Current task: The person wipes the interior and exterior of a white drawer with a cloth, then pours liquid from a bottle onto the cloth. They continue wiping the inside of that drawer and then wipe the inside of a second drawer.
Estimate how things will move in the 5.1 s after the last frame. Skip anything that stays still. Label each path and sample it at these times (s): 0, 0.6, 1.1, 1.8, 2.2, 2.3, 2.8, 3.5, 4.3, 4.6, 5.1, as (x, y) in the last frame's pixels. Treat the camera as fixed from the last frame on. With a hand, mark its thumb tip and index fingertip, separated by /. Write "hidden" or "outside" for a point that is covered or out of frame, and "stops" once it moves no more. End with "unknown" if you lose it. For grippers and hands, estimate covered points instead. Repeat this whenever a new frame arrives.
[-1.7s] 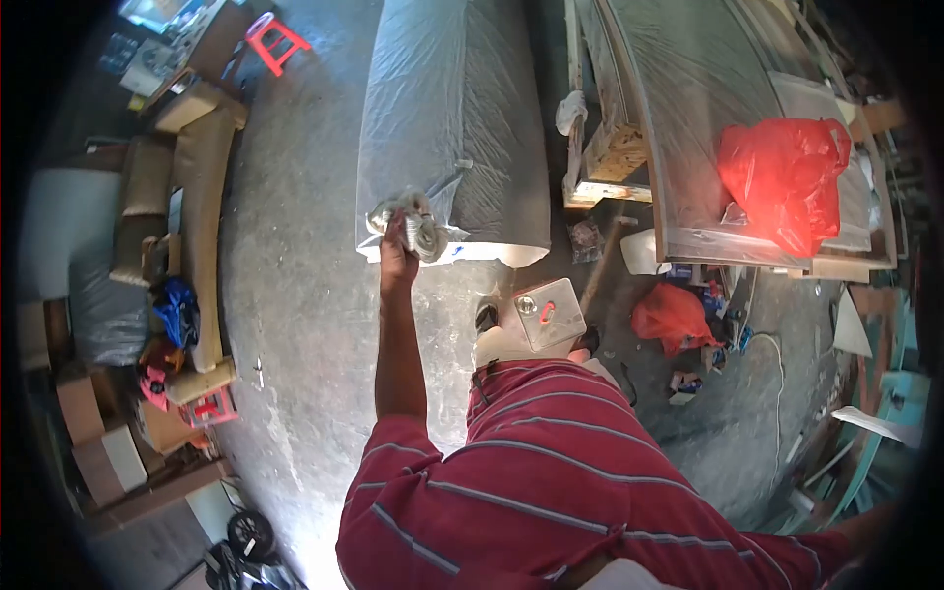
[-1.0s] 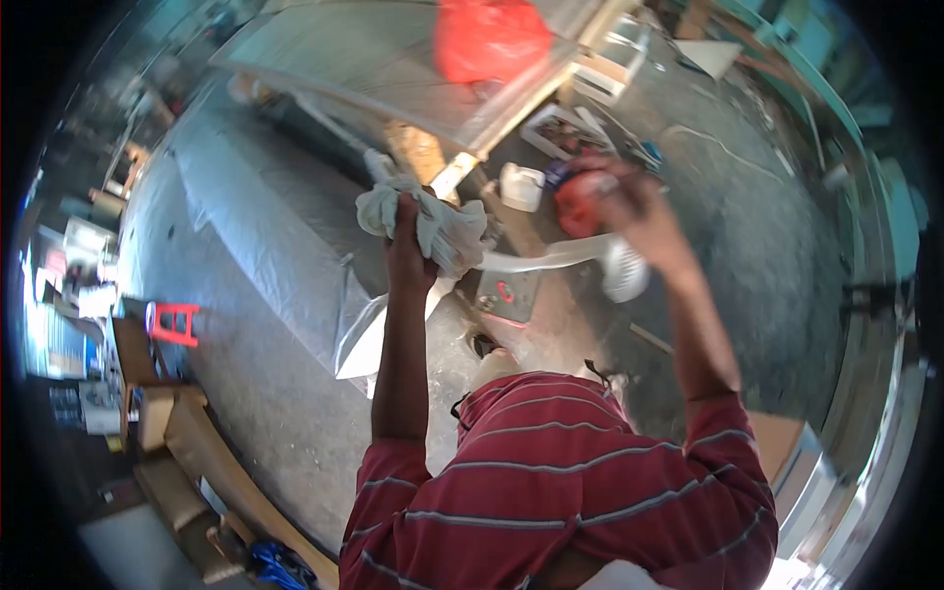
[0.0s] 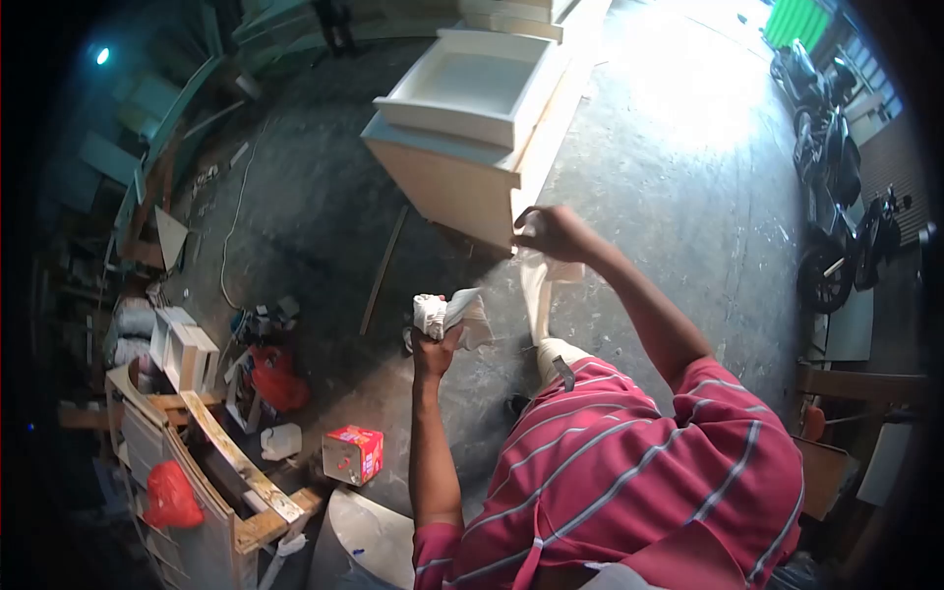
crumpled bundle of white rags: (447, 316) (607, 108) (529, 57) (536, 43) stops
white striped cloth: (540, 280) (744, 148) (768, 113) (703, 60) (664, 65) (668, 81) (706, 161) (733, 280) (732, 232) (717, 239) (713, 224)
left hand: (459, 319)/(441, 296) (608, 104)/(600, 106) (535, 53)/(530, 59) (631, 35)/(617, 29) (676, 89)/(666, 84) (668, 97)/(659, 96) (696, 170)/(681, 174) (756, 327)/(737, 332) (734, 251)/(723, 252) (733, 276)/(726, 272) (731, 241)/(720, 275)
right hand: (520, 237)/(520, 225) (761, 130)/(756, 129) (792, 105)/(790, 106) (699, 45)/(696, 48) (674, 59)/(666, 63) (679, 71)/(669, 70) (697, 133)/(687, 137) (727, 274)/(724, 287) (737, 220)/(734, 240) (691, 222)/(686, 235) (694, 193)/(668, 185)

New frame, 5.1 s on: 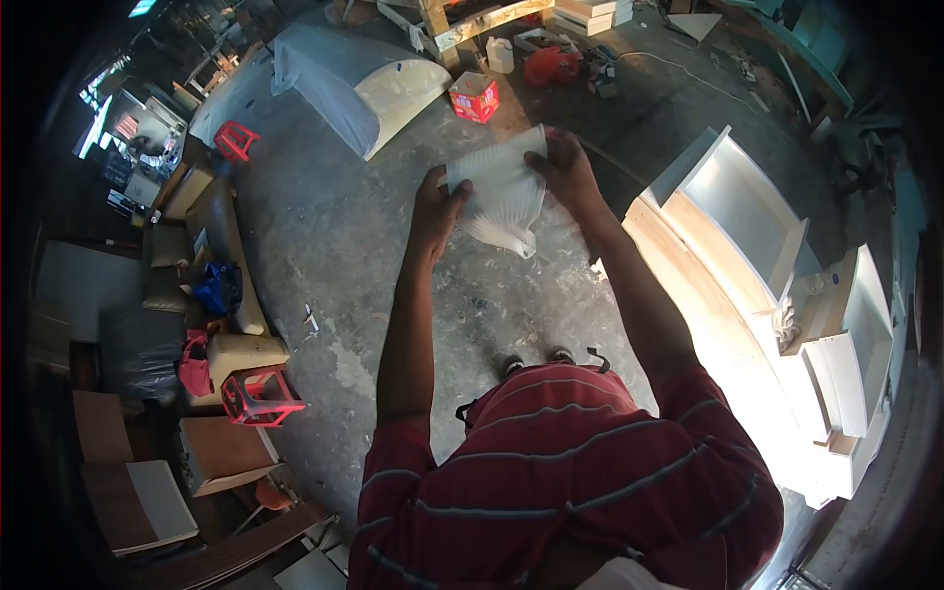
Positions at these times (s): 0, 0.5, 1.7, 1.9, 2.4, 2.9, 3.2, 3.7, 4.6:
white striped cloth: (500, 187) (512, 210) (810, 148) (784, 170) (743, 226) (737, 222) (735, 222) (735, 220) (763, 209)
clear plastic bottle with blue cap: (810, 288) (810, 288) (810, 288) (810, 288) (810, 288) (810, 288) (810, 288) (810, 288) (837, 251)
left hand: (475, 183)/(456, 162) (486, 176)/(478, 150) (801, 126)/(794, 123) (760, 182)/(755, 180) (729, 221)/(722, 219) (729, 218)/(728, 212) (739, 224)/(721, 232) (733, 209)/(733, 216) (756, 194)/(755, 191)
right hand: (530, 148)/(542, 126) (533, 163)/(532, 144) (826, 167)/(825, 171) (792, 211)/(789, 210) (758, 248)/(757, 254) (731, 241)/(734, 228) (734, 240)/(737, 230) (795, 239)/(796, 235) (842, 241)/(844, 238)

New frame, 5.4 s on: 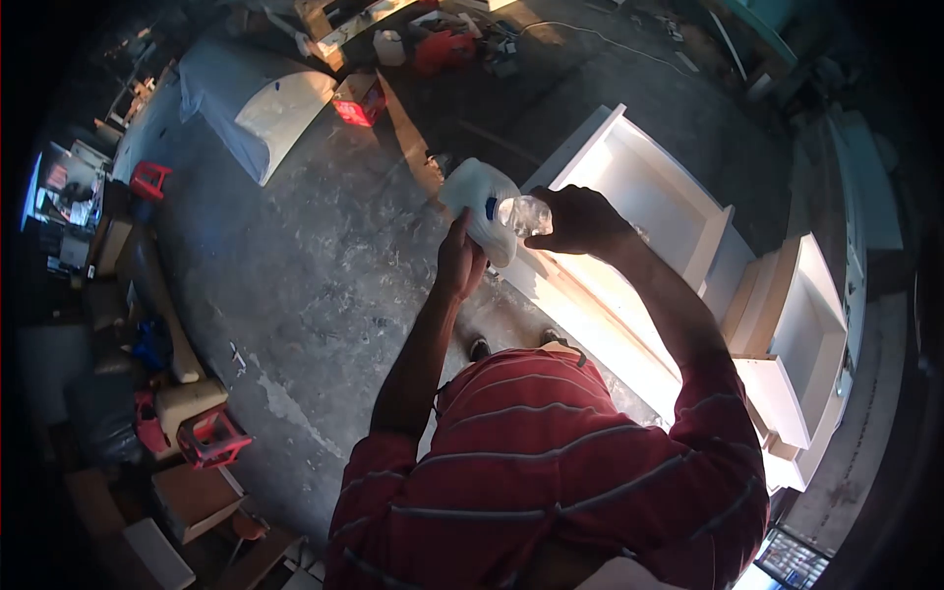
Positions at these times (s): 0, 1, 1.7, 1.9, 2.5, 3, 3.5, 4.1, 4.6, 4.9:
white striped cloth: (476, 202) (415, 232) (415, 224) (383, 197) (402, 195) (396, 213) (375, 220) (392, 215) (391, 222) (412, 220)
clear plastic bottle with blue cap: (531, 218) (508, 224) (478, 188) (453, 186) (473, 194) (469, 200) (497, 209) (485, 209) (511, 205) (516, 190)
left hand: (464, 203)/(485, 192) (399, 239)/(414, 221) (400, 223)/(411, 209) (364, 199)/(377, 177) (389, 204)/(401, 183) (376, 219)/(389, 193) (349, 229)/(359, 199) (367, 227)/(381, 195) (357, 236)/(369, 205) (386, 225)/(403, 195)
right hand: (533, 240)/(531, 198) (477, 239)/(466, 190) (461, 219)/(449, 184) (427, 209)/(416, 168) (461, 221)/(444, 176) (459, 227)/(439, 185) (475, 230)/(458, 179) (477, 235)/(455, 198) (488, 225)/(471, 175) (495, 221)/(470, 178)

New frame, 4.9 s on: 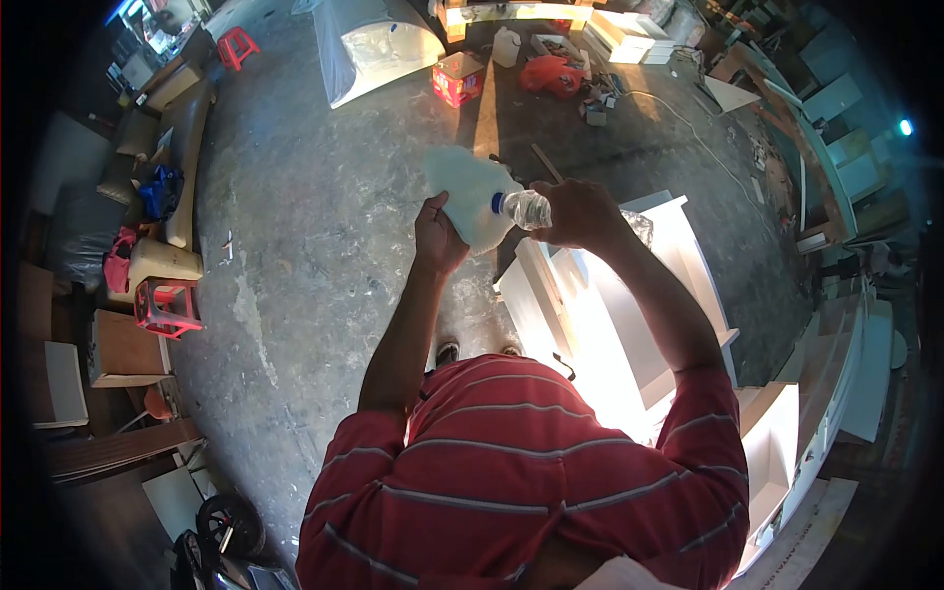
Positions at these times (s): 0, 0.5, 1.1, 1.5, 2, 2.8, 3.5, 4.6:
white striped cloth: (468, 196) (446, 194) (467, 198) (462, 201) (433, 192) (447, 199) (464, 200) (465, 211)
clear plastic bottle with blue cap: (568, 217) (549, 222) (563, 203) (559, 202) (558, 222) (542, 207) (556, 216) (546, 210)
left hand: (443, 187)/(470, 171) (413, 192)/(436, 171) (442, 193)/(468, 177) (433, 198)/(461, 180) (405, 188)/(431, 169) (417, 193)/(442, 176) (437, 195)/(465, 179) (443, 207)/(466, 202)
right hand: (539, 233)/(535, 186) (523, 232)/(521, 183) (536, 218)/(533, 170) (529, 219)/(525, 172) (530, 228)/(535, 177) (517, 220)/(512, 168) (523, 229)/(524, 178) (515, 225)/(516, 175)

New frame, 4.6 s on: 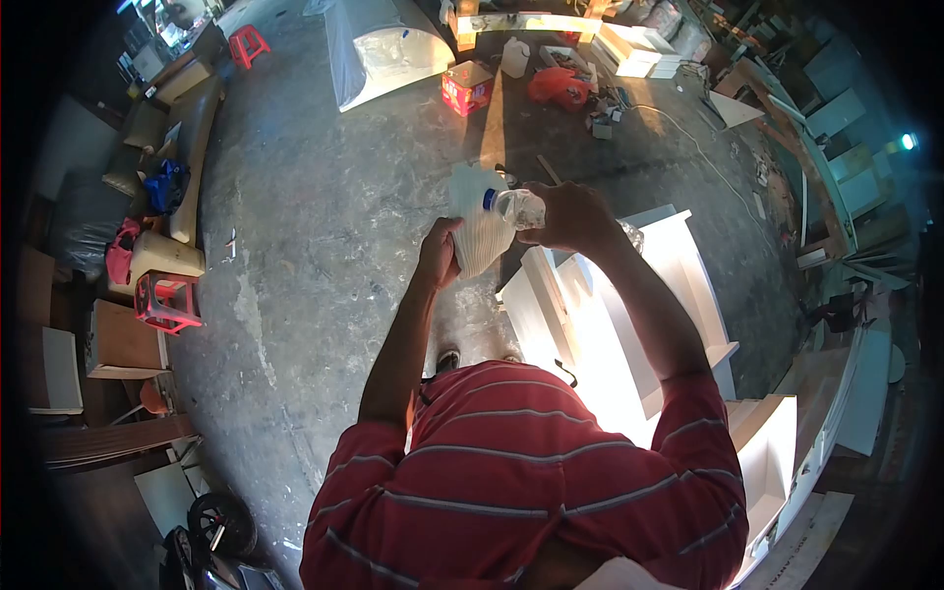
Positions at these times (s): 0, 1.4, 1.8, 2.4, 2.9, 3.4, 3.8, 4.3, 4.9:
white striped cloth: (478, 218) (479, 213) (456, 207) (471, 211) (441, 204) (468, 209) (448, 207) (463, 215) (420, 210)
clear plastic bottle with blue cap: (558, 220) (550, 234) (538, 261) (546, 255) (545, 272) (563, 255) (549, 266) (552, 239) (516, 254)
left hand: (456, 213)/(478, 209) (462, 205)/(487, 193) (424, 194)/(449, 180) (450, 200)/(476, 191) (397, 201)/(420, 179) (433, 203)/(459, 185) (404, 203)/(428, 182) (428, 205)/(458, 190) (391, 203)/(417, 184)
right hand: (527, 233)/(529, 184) (523, 249)/(524, 200) (506, 264)/(514, 216) (516, 271)/(521, 219) (513, 273)/(528, 219) (531, 267)/(537, 216) (518, 267)/(527, 219) (519, 253)/(524, 199) (485, 266)/(489, 215)

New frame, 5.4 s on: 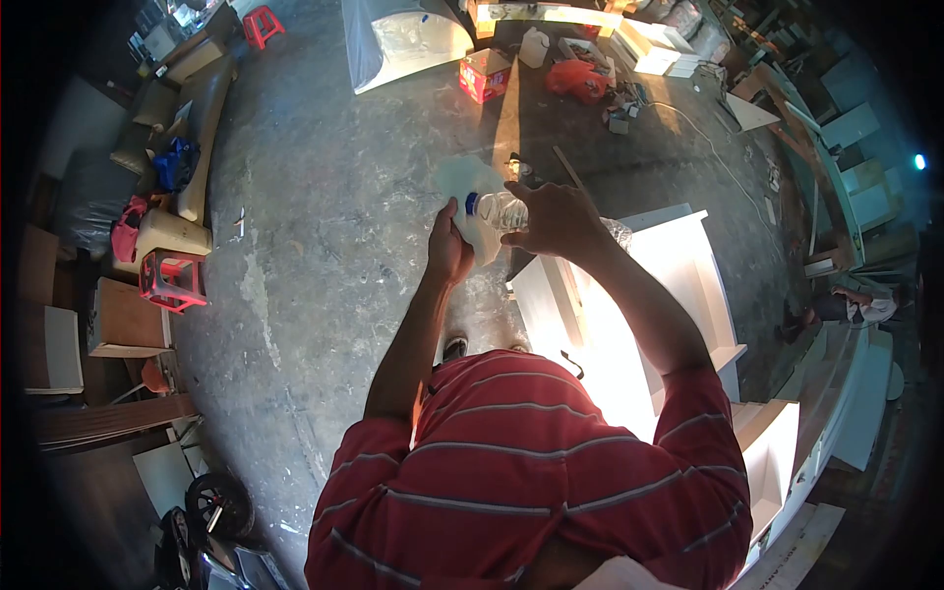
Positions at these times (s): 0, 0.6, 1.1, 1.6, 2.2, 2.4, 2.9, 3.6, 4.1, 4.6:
white striped cloth: (468, 199) (476, 208) (457, 193) (483, 193) (529, 200) (537, 200) (628, 217) (580, 213) (632, 229) (667, 319)
clear plastic bottle with blue cap: (543, 221) (555, 200) (551, 214) (560, 249) (604, 281) (689, 319) (691, 337) (656, 266) (747, 402) (713, 422)
left hand: (450, 194)/(476, 184) (440, 194)/(471, 186) (421, 181)/(448, 165) (454, 184)/(479, 172) (495, 181)/(526, 170) (508, 177)/(536, 171) (607, 188)/(629, 191) (558, 184)/(583, 186) (632, 207)/(638, 211) (653, 342)/(668, 330)
right hand: (512, 239)/(517, 183) (525, 215)/(532, 160) (526, 234)/(529, 181) (530, 259)/(538, 208) (596, 272)/(614, 246) (705, 318)/(708, 293) (679, 329)/(700, 309) (642, 260)/(659, 233) (760, 390)/(767, 408) (719, 412)/(724, 438)

